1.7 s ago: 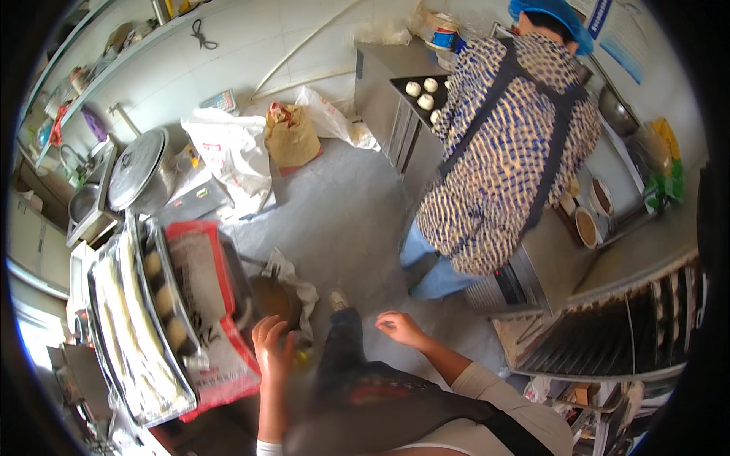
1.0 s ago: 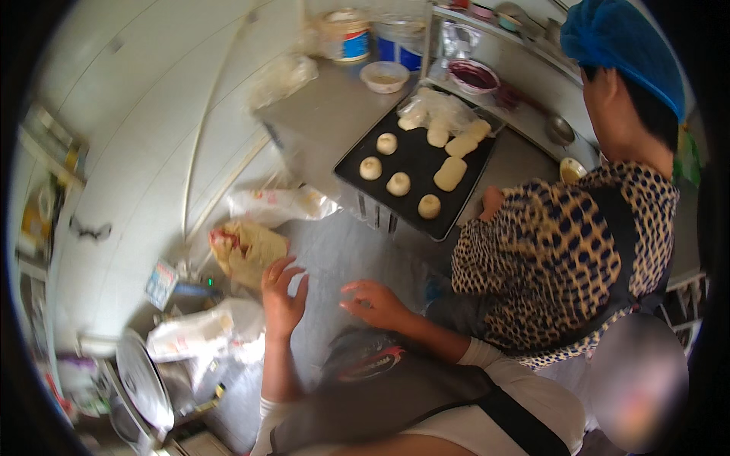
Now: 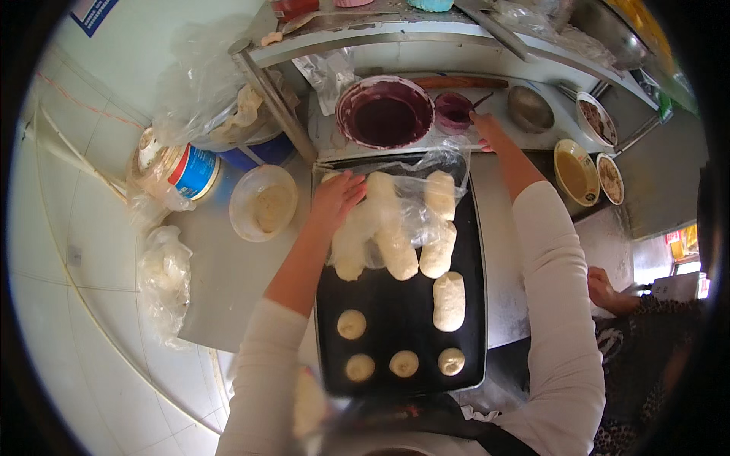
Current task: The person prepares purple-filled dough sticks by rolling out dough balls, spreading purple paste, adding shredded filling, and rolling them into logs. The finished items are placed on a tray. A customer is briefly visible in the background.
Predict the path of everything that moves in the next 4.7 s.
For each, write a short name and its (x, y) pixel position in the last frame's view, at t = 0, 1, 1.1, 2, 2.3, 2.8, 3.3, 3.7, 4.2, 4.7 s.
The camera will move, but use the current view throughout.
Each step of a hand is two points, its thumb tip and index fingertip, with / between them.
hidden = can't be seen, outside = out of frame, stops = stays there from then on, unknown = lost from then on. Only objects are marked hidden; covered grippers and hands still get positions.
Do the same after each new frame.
large bowl of purple paste: (384, 113) (378, 296) (402, 370) (581, 444) (614, 412) (636, 405) hidden hidden hidden hidden
small purple cup with spoon: (453, 112) (469, 408) (454, 454) outside (573, 453) (600, 444) hidden hidden hidden hidden
left hand: (345, 175)/(351, 175) (323, 310)/(332, 291) (351, 375)/(357, 364) (573, 443)/(573, 441) (609, 409)/(609, 406) (638, 395)/(637, 393) unknown
right hand: (472, 117)/(472, 126) (475, 395)/(453, 401) outside/(436, 451) outside outside (590, 448)/(586, 447) unknown

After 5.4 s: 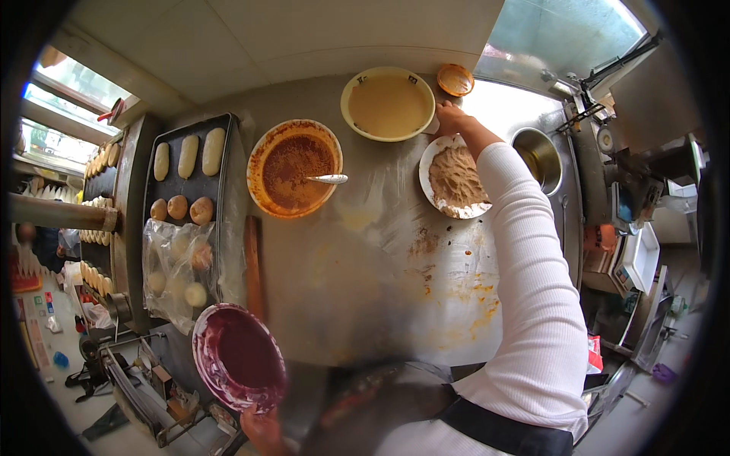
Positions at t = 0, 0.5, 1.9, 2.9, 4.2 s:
large bowl of purple paste: (238, 358) (239, 344) (241, 352) (245, 349) (222, 356)
white plastic dough scraper: (432, 123) (437, 111) (451, 244) (453, 330) (346, 212)
left hand: (272, 407)/(256, 404) (249, 395)/(248, 386) (240, 398)/(239, 387) (245, 394)/(243, 382) (227, 399)/(224, 387)
right hand: (435, 142)/(436, 108) (452, 115)/(435, 105) (463, 239)/(476, 224) (472, 332)/(460, 327) (376, 213)/(367, 206)

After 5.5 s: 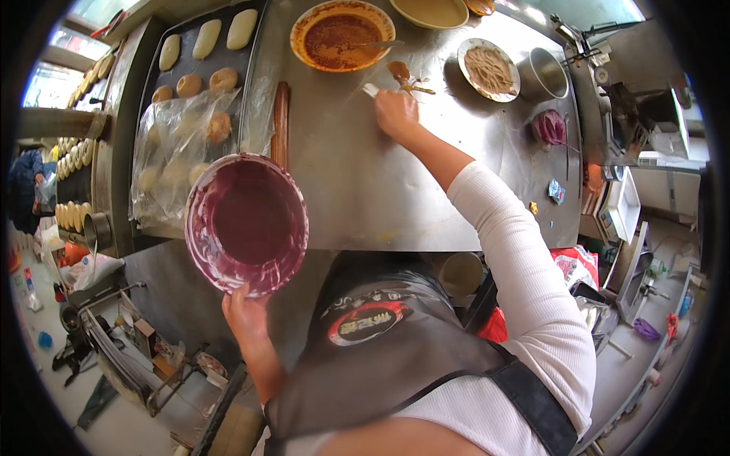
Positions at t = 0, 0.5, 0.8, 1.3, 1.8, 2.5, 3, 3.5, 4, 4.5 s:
large bowl of purple paste: (246, 225) (265, 208) (273, 205) (281, 192) (305, 193) (276, 129) (294, 90) (329, 72) (335, 71) (336, 68)
white plastic dough scraper: (375, 93) (395, 102) (496, 221) (424, 97) (499, 154) (510, 160) stops
orange bowl of red sauce with spoon: (342, 35) (342, 35) (342, 35) (342, 35) (342, 35) (338, 44) (339, 13) (341, 3) stops
left hand: (242, 288)/(237, 272) (243, 272)/(239, 254) (241, 261)/(240, 244) (258, 262)/(256, 240) (290, 256)/(288, 242) (266, 208)/(265, 193) (275, 163)/(276, 154) (310, 129)/(309, 120) (327, 110)/(331, 107) (233, 299)/(232, 278)
right hand: (381, 111)/(382, 108) (404, 119)/(404, 114) (498, 219)/(504, 208) (424, 101)/(434, 98) (501, 155)/(508, 145) (368, 81)/(363, 84) (361, 44)/(356, 44) (396, 37)/(391, 49) (453, 85)/(440, 92) (456, 119)/(469, 108)

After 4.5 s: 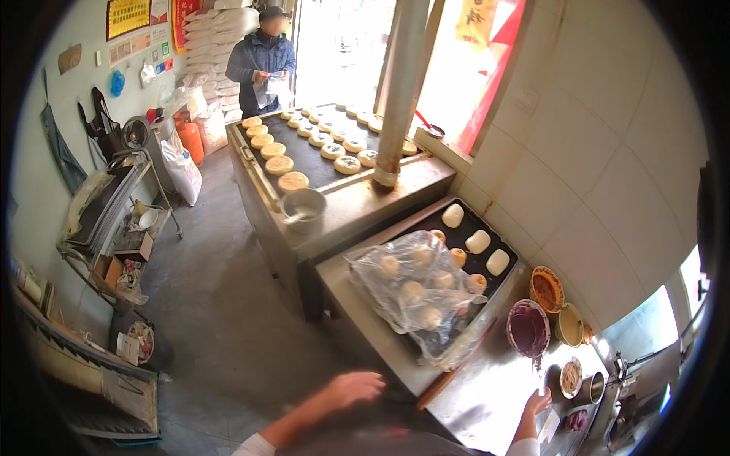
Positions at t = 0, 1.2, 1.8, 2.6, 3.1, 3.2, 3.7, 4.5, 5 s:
left hand: (369, 390)/(377, 378) (173, 257)/(172, 256) (211, 172)/(211, 174) (218, 170)/(218, 172) (217, 176)/(218, 178) (216, 176)/(217, 178) (223, 220)/(229, 222) (258, 358)/(270, 368) (466, 309)/(468, 309)
right hand: (537, 393)/(547, 390) (312, 255)/(322, 258) (279, 207)/(286, 212) (220, 220)/(224, 227) (218, 280)/(222, 284) (217, 293)/(222, 298) (189, 305)/(192, 315) (185, 401)/(188, 402) outside

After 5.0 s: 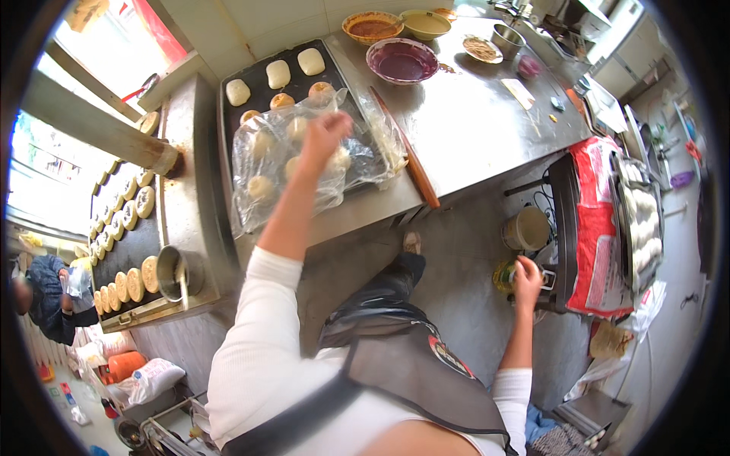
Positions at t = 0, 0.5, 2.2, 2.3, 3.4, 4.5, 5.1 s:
oblong piece of dough: (310, 62) (300, 74) (435, 136) (437, 135) (495, 132) (474, 144) (474, 144)
wooden rolling pin: (405, 148) (405, 148) (405, 148) (405, 148) (405, 148) (460, 142) (472, 155)
left hand: (348, 120)/(350, 119) (300, 75)/(292, 84) (422, 139)/(417, 133) (425, 136)/(420, 131) (464, 121)/(457, 139) (453, 159)/(447, 149) (460, 177)/(437, 164)
right hand: (517, 265)/(518, 261) (431, 191)/(427, 186) (453, 118)/(453, 99) (451, 127)/(448, 107) (478, 122)/(474, 104) (496, 137)/(486, 123) (502, 154)/(489, 135)

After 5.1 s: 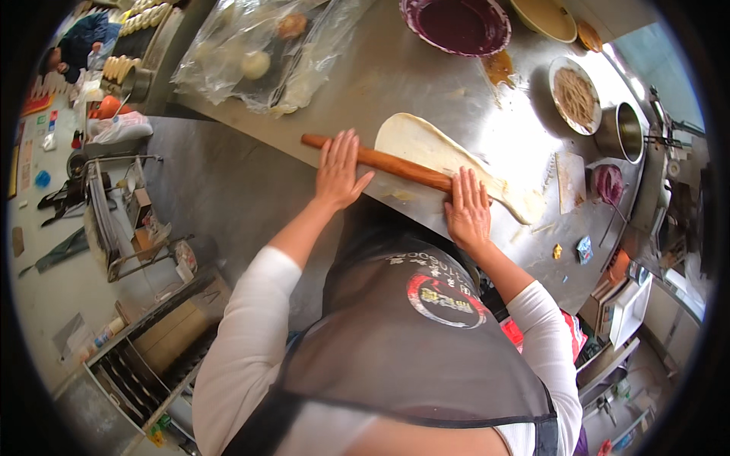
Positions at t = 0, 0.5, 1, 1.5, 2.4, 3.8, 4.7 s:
wooden rolling pin: (396, 166) (372, 113) (489, 174) (491, 204) (356, 103) hidden (367, 90)
left hand: (372, 172)/(357, 138) (346, 128)/(332, 109) (468, 174)/(457, 150) (448, 194)/(459, 172) (335, 160)/(317, 151) (426, 41)/(433, 39) (358, 67)/(362, 61)
right hand: (451, 203)/(459, 173) (431, 88)/(438, 68) (547, 203)/(548, 206) (527, 234)/(538, 230) (395, 49)/(394, 34) (434, 12)/(451, 39) (443, 146)/(440, 143)

